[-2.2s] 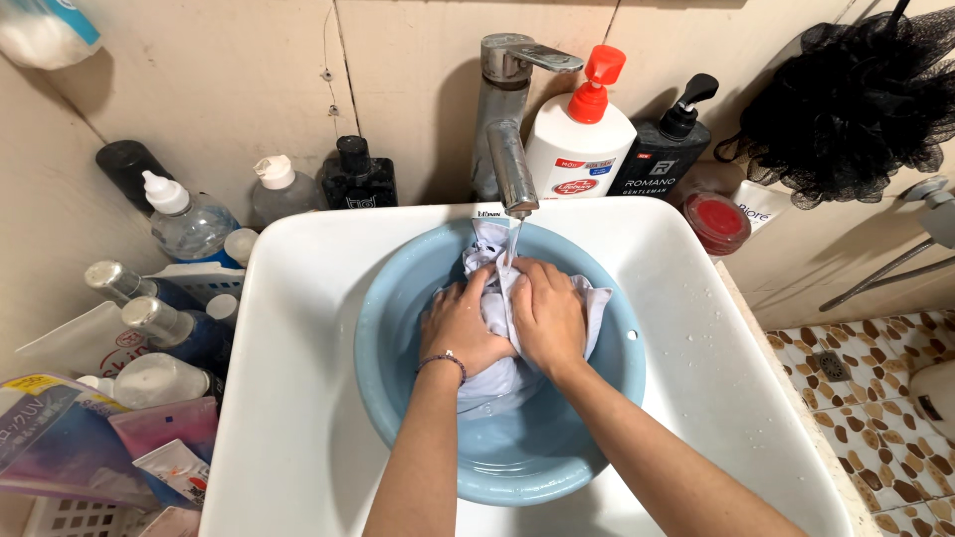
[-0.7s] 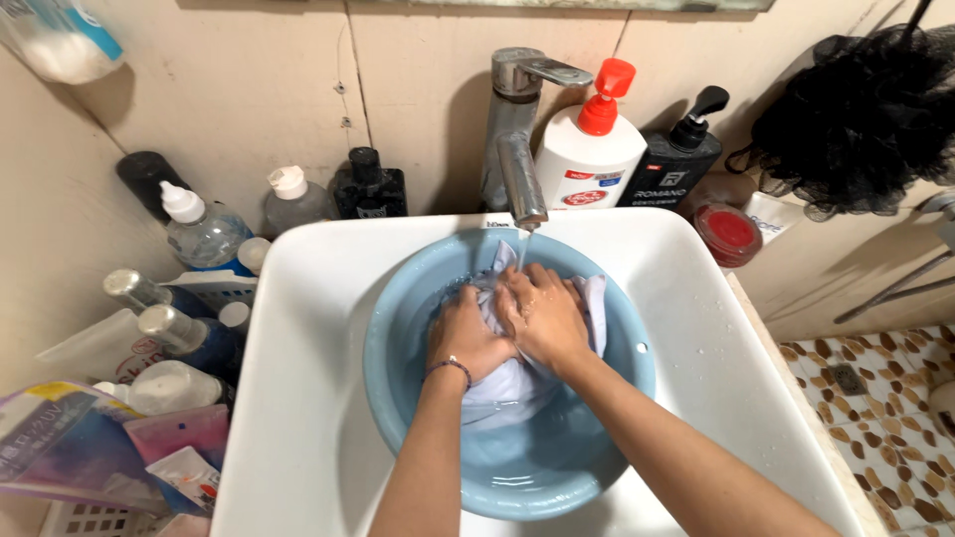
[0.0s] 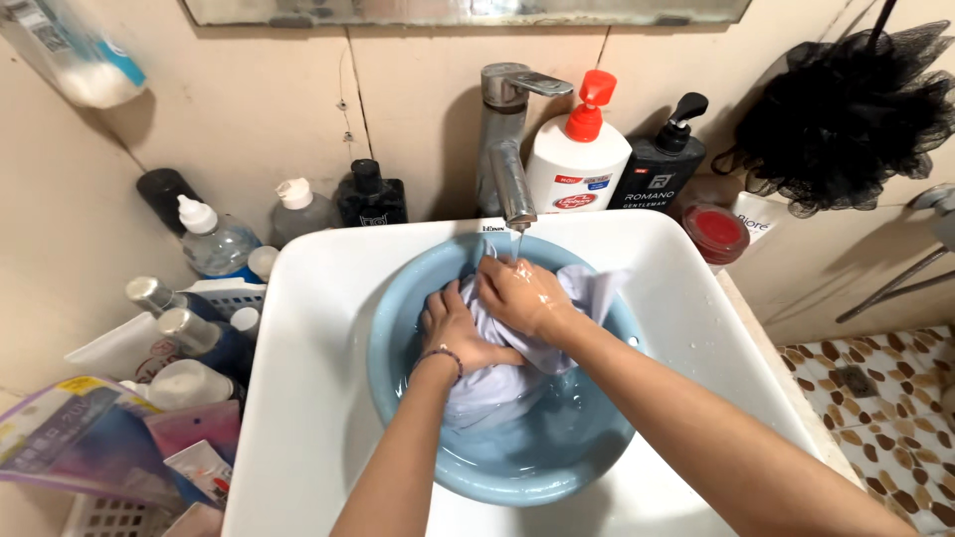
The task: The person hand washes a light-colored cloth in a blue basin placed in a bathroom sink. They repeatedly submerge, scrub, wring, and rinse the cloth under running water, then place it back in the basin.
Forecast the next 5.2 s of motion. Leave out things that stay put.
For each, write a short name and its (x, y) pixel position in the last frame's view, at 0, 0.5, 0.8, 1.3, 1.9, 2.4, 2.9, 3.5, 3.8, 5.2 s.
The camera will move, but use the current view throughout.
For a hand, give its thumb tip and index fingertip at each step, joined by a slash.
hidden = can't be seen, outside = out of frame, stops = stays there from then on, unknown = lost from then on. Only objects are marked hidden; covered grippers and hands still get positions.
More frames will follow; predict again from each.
pale lavender cloth: (515, 355) (536, 373) (516, 368) (494, 358) (501, 353) (532, 357) (508, 378) (519, 357) (522, 368) (505, 360)
left hand: (516, 364)/(449, 282) (505, 373)/(473, 342) (464, 306)/(454, 306) (453, 287)/(453, 309) (469, 288)/(453, 300) (492, 426)/(491, 304) (486, 339)/(483, 324) (475, 275)/(475, 297) (485, 280)/(479, 298) (480, 327)/(451, 308)
right hand: (484, 282)/(489, 275) (526, 309)/(515, 276) (523, 379)/(526, 289) (494, 306)/(521, 277) (512, 282)/(524, 273) (582, 341)/(549, 313) (491, 348)/(487, 288) (523, 307)/(525, 287) (516, 307)/(523, 311) (543, 318)/(534, 295)

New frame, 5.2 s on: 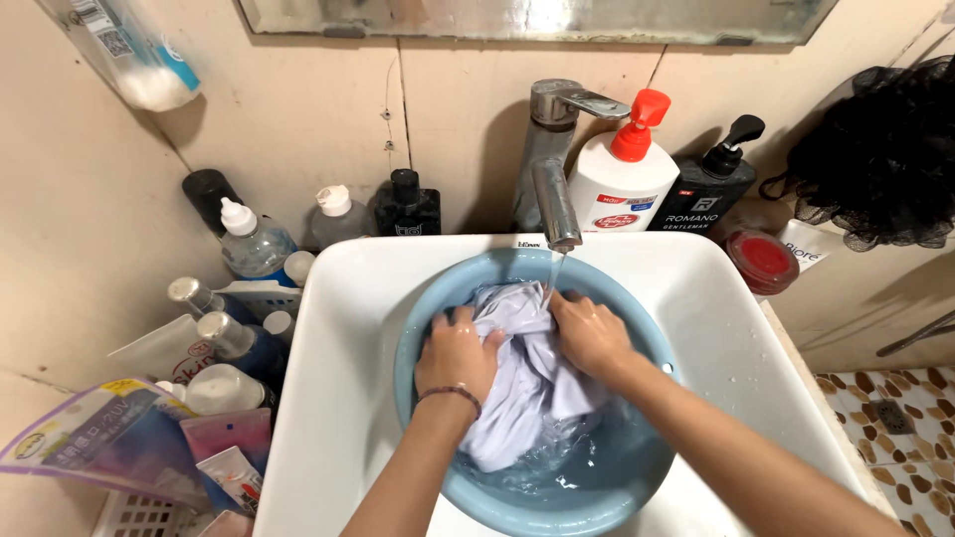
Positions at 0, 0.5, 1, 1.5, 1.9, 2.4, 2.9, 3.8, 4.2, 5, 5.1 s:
pale lavender cloth: (522, 373) (545, 390) (534, 379) (538, 383) (539, 382) (539, 400) (537, 394) (529, 404) (528, 395) stops
left hand: (499, 339)/(469, 317) (494, 312)/(485, 301) (491, 300)/(485, 318) (505, 315)/(490, 280) (516, 306)/(502, 287) (503, 292)/(502, 312) (517, 370)/(500, 314) (483, 347)/(474, 333) (520, 426)/(502, 317) (504, 374)/(522, 308) (497, 398)/(525, 320)
right hand: (563, 332)/(554, 307) (518, 330)/(522, 287) (526, 320)/(530, 310) (521, 326)/(527, 281) (532, 319)/(528, 282) (534, 332)/(521, 319) (533, 369)/(543, 314) (557, 339)/(561, 312) (528, 410)/(513, 314) (543, 368)/(521, 310) (568, 398)/(524, 332)

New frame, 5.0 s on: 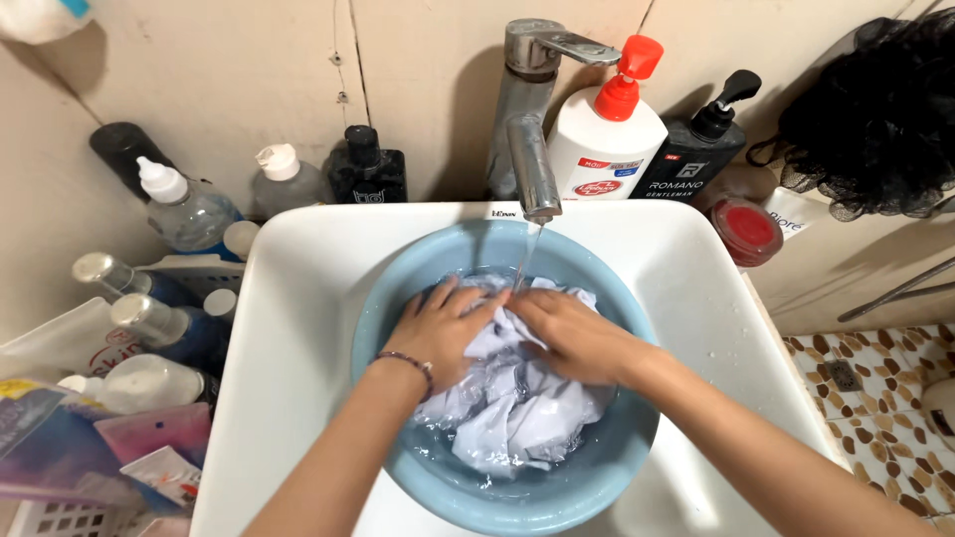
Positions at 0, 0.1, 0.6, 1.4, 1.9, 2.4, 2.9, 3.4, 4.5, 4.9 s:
pale lavender cloth: (510, 376) (510, 383) (517, 372) (512, 346) (510, 371) (515, 386) (513, 374) (517, 376) (511, 356) (513, 356)
left hand: (479, 363)/(499, 291) (472, 388)/(502, 305) (494, 411)/(500, 300) (535, 421)/(547, 310) (467, 304)/(456, 271) (464, 291)/(454, 285) (475, 263)/(471, 276) (490, 330)/(480, 307) (461, 429)/(452, 382) (470, 357)/(468, 350)
right hand: (522, 357)/(499, 294) (548, 388)/(502, 318) (554, 379)/(528, 342) (617, 27)/(589, 81) (538, 303)/(540, 289) (511, 307)/(509, 283) (510, 255)/(518, 260) (542, 326)/(547, 292) (510, 413)/(494, 387) (500, 362)/(496, 360)

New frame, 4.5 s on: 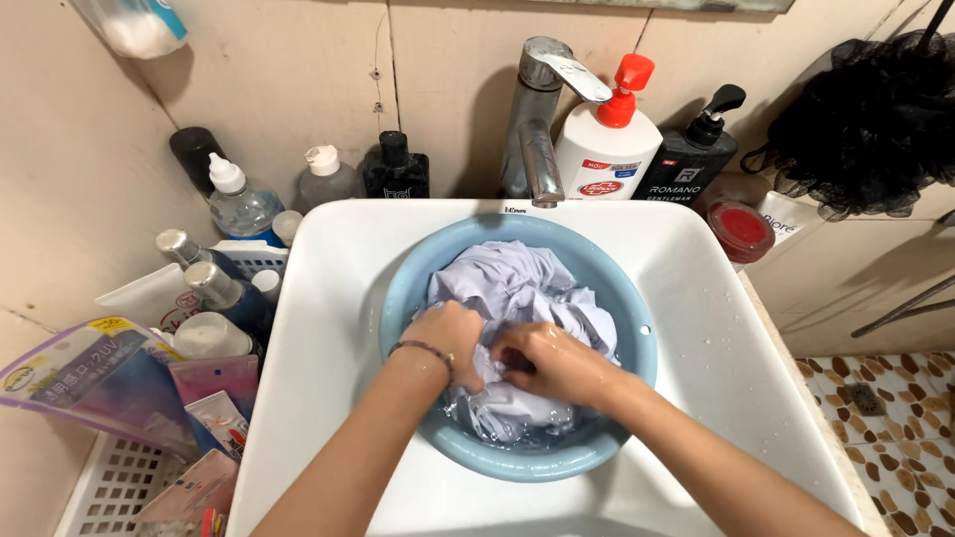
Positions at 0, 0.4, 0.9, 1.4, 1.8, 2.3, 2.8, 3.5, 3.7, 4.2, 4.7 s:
pale lavender cloth: (516, 328) (518, 329) (532, 328) (530, 341) (529, 332) (529, 331) (525, 341) (533, 340) (532, 340) (531, 319) (533, 319)
left hand: (470, 391)/(463, 351) (480, 328)/(478, 323) (513, 296)/(516, 300) (518, 313)/(510, 276) (489, 260)/(506, 256) (469, 269)/(484, 254) (486, 290)/(491, 242) (524, 251)/(507, 270) (545, 252)/(515, 263) (523, 208)/(509, 217) (510, 212)/(509, 219)
right hand: (513, 376)/(500, 353) (506, 332)/(503, 331) (574, 274)/(564, 284) (550, 292)/(554, 290) (580, 260)/(575, 270) (555, 263)/(552, 259) (544, 296)/(550, 272) (522, 296)/(534, 256) (537, 275)/(536, 245) (561, 220)/(555, 218) (553, 253)/(532, 252)

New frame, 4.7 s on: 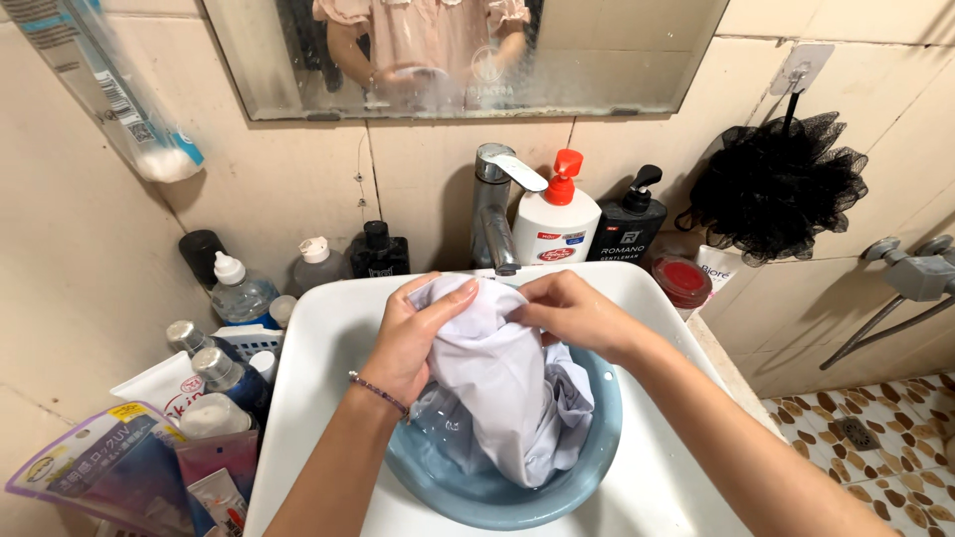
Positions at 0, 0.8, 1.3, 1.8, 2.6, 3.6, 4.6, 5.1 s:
pale lavender cloth: (500, 376) (492, 374) (515, 390) (497, 368) (481, 363) (489, 395) (511, 406) (489, 413)
left hand: (470, 288)/(470, 293) (443, 290)/(450, 292) (484, 312)/(487, 306) (464, 253)/(494, 260) (428, 216)/(435, 214) (473, 485)/(467, 347) (478, 372)/(468, 361) (463, 354)/(466, 332)
right hand: (513, 318)/(497, 318) (542, 285)/(524, 277) (517, 278)/(509, 276) (518, 280)/(514, 193) (484, 418)/(479, 305) (518, 457)/(484, 355) (521, 383)/(508, 381) (486, 425)/(487, 348)

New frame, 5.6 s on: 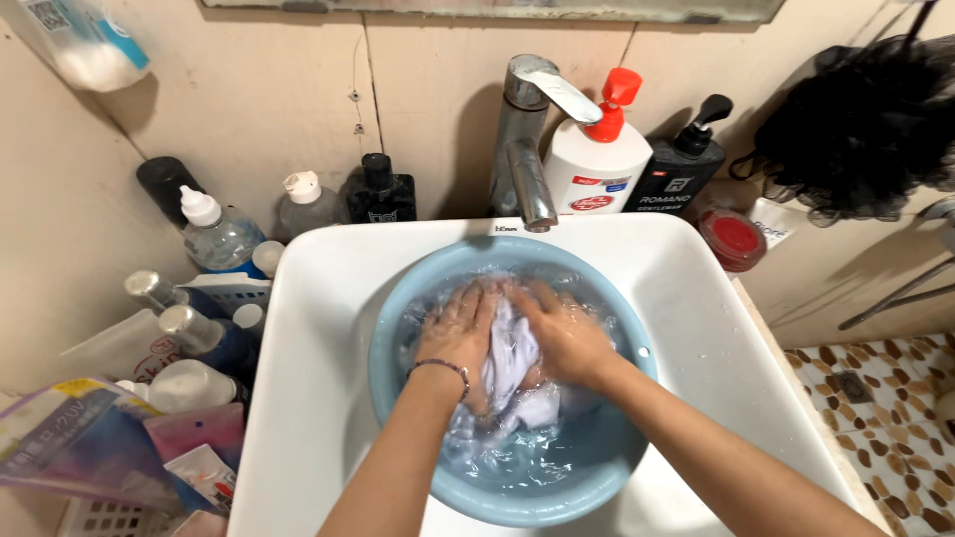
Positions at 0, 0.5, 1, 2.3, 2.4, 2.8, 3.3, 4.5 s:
pale lavender cloth: (510, 358) (511, 338) (511, 370) (513, 358) (512, 350) (511, 333) (534, 376) (517, 374)
left hand: (479, 414)/(486, 287) (469, 321)/(472, 298) (474, 347)/(459, 311) (491, 293)/(475, 291) (489, 289)/(474, 293) (486, 278)/(469, 275) (480, 329)/(458, 311) (464, 283)/(453, 306)
right hand: (533, 380)/(510, 282) (532, 313)/(530, 309) (516, 320)/(525, 313) (514, 362)/(513, 289) (510, 364)/(506, 295) (530, 292)/(534, 271) (531, 332)/(534, 333) (548, 362)/(542, 337)

